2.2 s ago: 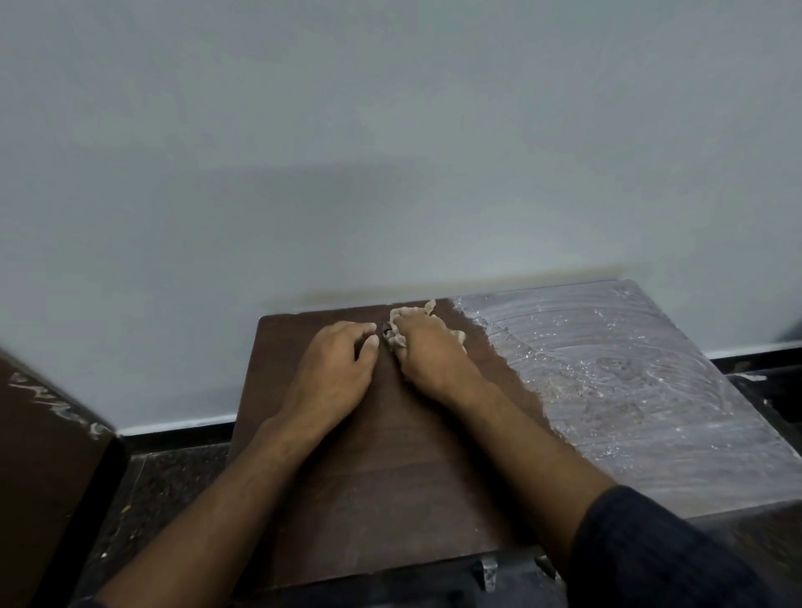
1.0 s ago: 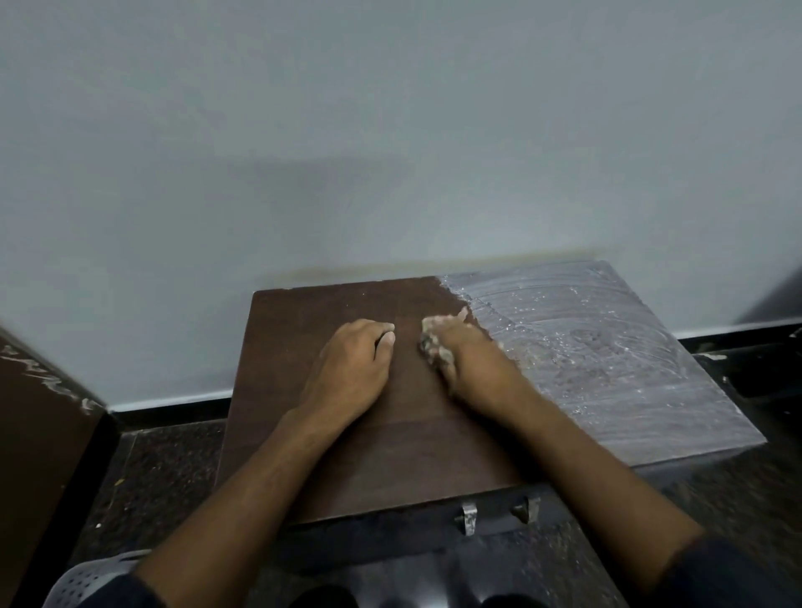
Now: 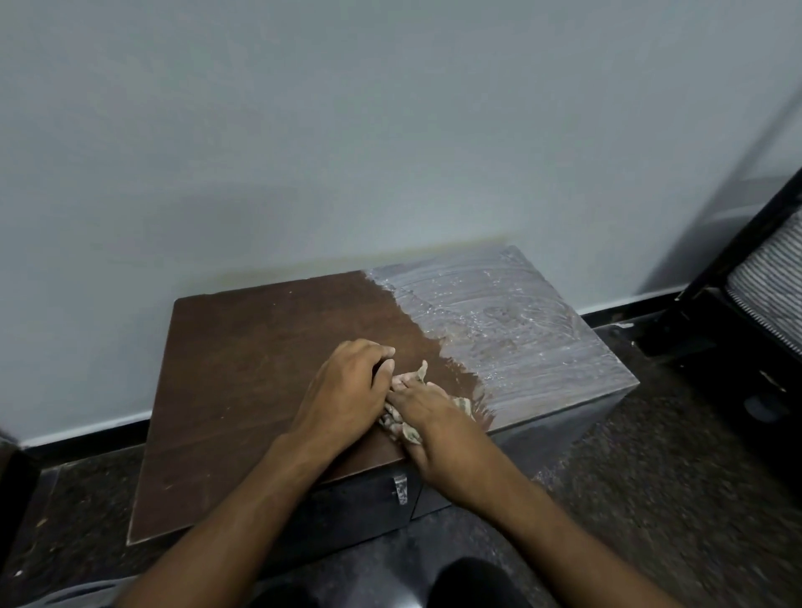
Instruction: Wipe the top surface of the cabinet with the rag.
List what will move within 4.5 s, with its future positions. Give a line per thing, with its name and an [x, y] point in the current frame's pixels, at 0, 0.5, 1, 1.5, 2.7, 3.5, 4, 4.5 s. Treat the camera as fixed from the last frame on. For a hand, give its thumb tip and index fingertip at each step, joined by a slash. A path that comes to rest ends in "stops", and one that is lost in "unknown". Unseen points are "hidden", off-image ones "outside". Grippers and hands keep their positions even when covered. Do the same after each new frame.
beige striped rag: [416, 401] [388, 388] [332, 285] [310, 290] [201, 454] [277, 456] [365, 416] [440, 380]
left hand: [387, 360]/[393, 351] [356, 335]/[361, 324] [273, 308]/[275, 293] [202, 288]/[208, 285] [175, 343]/[187, 331] [224, 379]/[234, 360] [298, 385]/[310, 368] [376, 382]/[386, 365]
right hand: [403, 429]/[387, 388] [378, 406]/[363, 370] [315, 291]/[315, 280] [300, 298]/[290, 292] [199, 480]/[166, 449] [264, 494]/[237, 454] [370, 433]/[349, 396] [436, 391]/[428, 355]

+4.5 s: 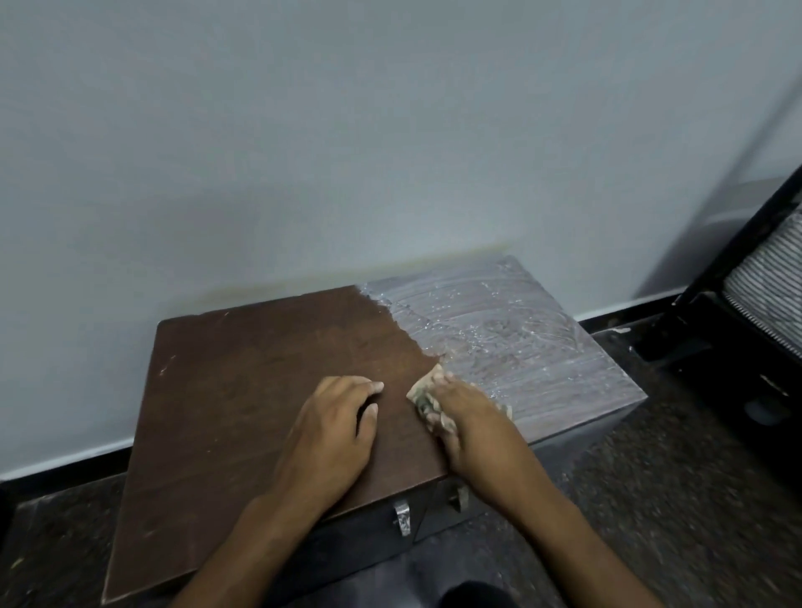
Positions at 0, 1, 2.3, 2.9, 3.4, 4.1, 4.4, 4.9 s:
beige striped rag: [441, 401] [458, 410] [428, 359] [423, 288] [395, 292] [572, 357] [555, 371] [598, 352]
left hand: [373, 406]/[383, 386] [403, 389]/[426, 360] [390, 335]/[391, 308] [371, 311]/[369, 289] [365, 306]/[366, 289] [487, 364]/[499, 348] [515, 364]/[521, 345] [515, 354]/[518, 338]
right hand: [437, 413]/[427, 374] [445, 430]/[429, 397] [417, 375]/[400, 348] [418, 287]/[404, 279] [384, 301]/[374, 288] [570, 369]/[545, 341] [544, 384]/[529, 352] [598, 358]/[582, 332]

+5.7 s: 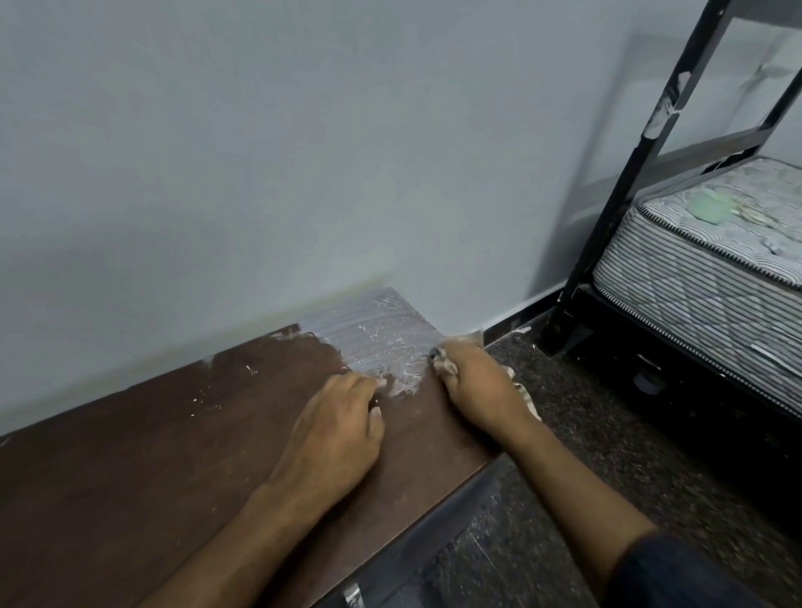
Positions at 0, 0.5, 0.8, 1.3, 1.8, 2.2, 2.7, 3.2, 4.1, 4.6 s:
beige striped rag: [470, 370] [449, 357] [427, 352] [432, 345] [398, 347] [399, 317] [371, 316] [346, 318] [379, 315] [392, 329]
left hand: [380, 405]/[385, 378] [332, 389]/[337, 361] [316, 381]/[321, 355] [317, 378]/[323, 351] [325, 348]/[325, 335] [310, 336]/[314, 323] [300, 340]/[307, 327] [249, 332]/[264, 316] [289, 352]/[296, 328] [311, 353]/[319, 329]
right hand: [447, 361]/[442, 367] [402, 346]/[393, 336] [375, 351]/[380, 337] [391, 346]/[391, 343] [365, 360]/[359, 345] [375, 325]/[377, 314] [346, 328]/[342, 322] [316, 322]/[320, 326] [352, 322]/[352, 314] [366, 341]/[362, 336]

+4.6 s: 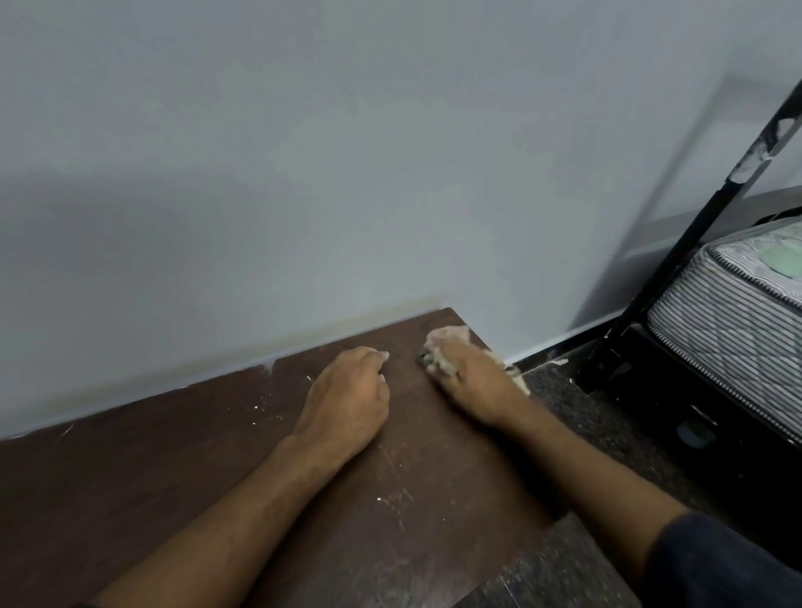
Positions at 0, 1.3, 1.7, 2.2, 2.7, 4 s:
beige striped rag: [459, 355] [510, 464] [361, 526] [280, 484] [334, 384] [467, 365]
left hand: [380, 372]/[387, 347] [411, 436]/[417, 398] [272, 459]/[291, 419] [164, 438]/[186, 398] [143, 422]/[159, 390] [296, 414]/[302, 381]
right hand: [431, 364]/[425, 358] [486, 485]/[475, 451] [289, 581]/[279, 505] [216, 531]/[209, 478] [293, 385]/[296, 371] [428, 360]/[434, 367]

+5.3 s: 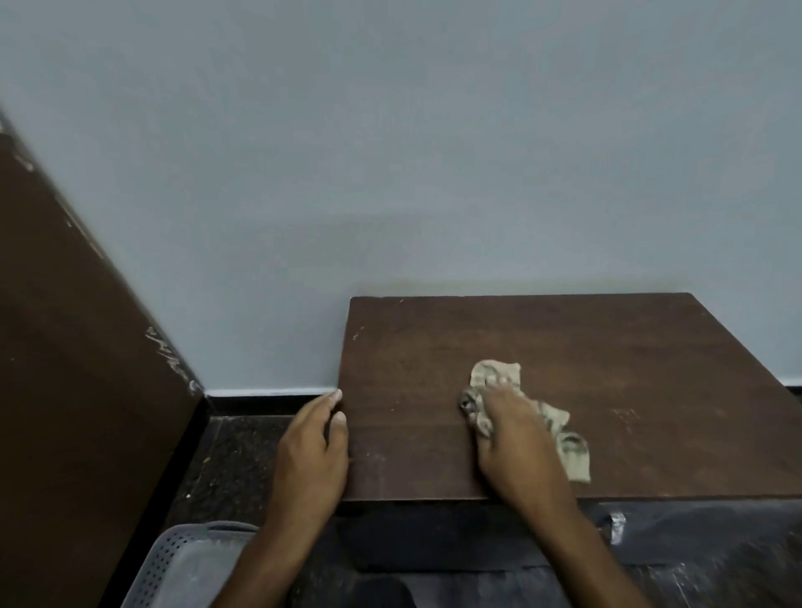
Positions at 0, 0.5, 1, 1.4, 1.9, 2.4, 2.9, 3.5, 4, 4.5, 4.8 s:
beige striped rag: [516, 411] [439, 341] [390, 330] [364, 353] [442, 368] [469, 415] [457, 475] [441, 473] [499, 466] [535, 476] [643, 477]
left hand: [335, 412]/[339, 388] [313, 372]/[321, 356] [316, 352]/[318, 336] [297, 361]/[303, 346] [309, 388]/[313, 370] [347, 411]/[354, 387] [321, 424]/[331, 397] [374, 423]/[382, 400] [442, 477]/[446, 451] [471, 477]/[482, 450] [520, 475]/[528, 451]
right hand: [488, 426]/[479, 392] [412, 340]/[404, 333] [363, 340]/[364, 330] [342, 369]/[333, 372] [412, 374]/[406, 371] [439, 431]/[430, 413] [440, 493]/[424, 465] [392, 528]/[406, 475] [451, 507]/[448, 464] [481, 512]/[480, 467] [602, 512]/[594, 466]

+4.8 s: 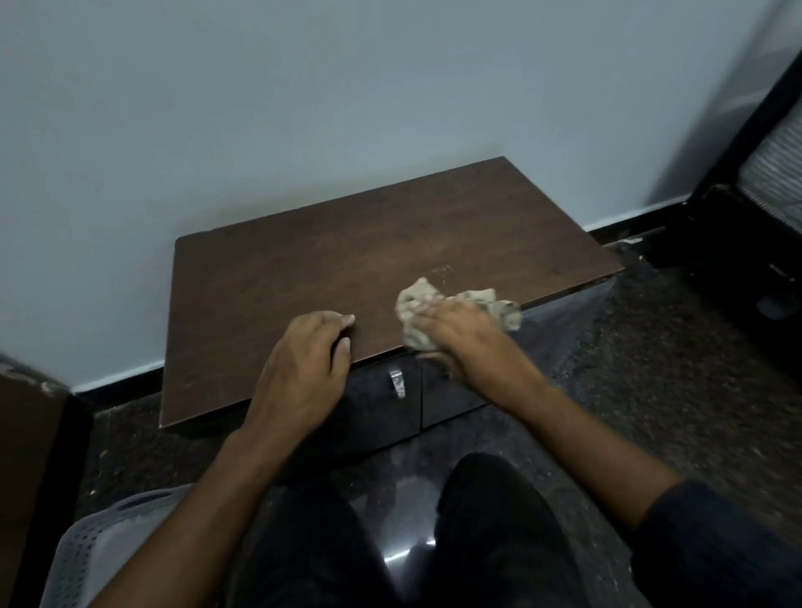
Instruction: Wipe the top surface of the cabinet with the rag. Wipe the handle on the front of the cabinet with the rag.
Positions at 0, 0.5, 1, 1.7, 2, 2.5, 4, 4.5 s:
beige striped rag: [449, 313] [455, 311] [606, 259] [224, 381] [218, 390] [303, 511] [410, 474] [417, 457]
left hand: [343, 343]/[349, 322] [407, 318]/[412, 304] [379, 337]/[389, 315] [124, 453]/[126, 408] [109, 458]/[100, 415] [261, 459]/[287, 446] [415, 441]/[403, 426] [401, 419]/[408, 422]
right hand: [423, 352]/[413, 318] [420, 350]/[419, 315] [590, 288]/[592, 250] [166, 432]/[168, 392] [146, 428]/[135, 409] [299, 503]/[281, 449] [420, 405]/[413, 405] [423, 393]/[435, 416]

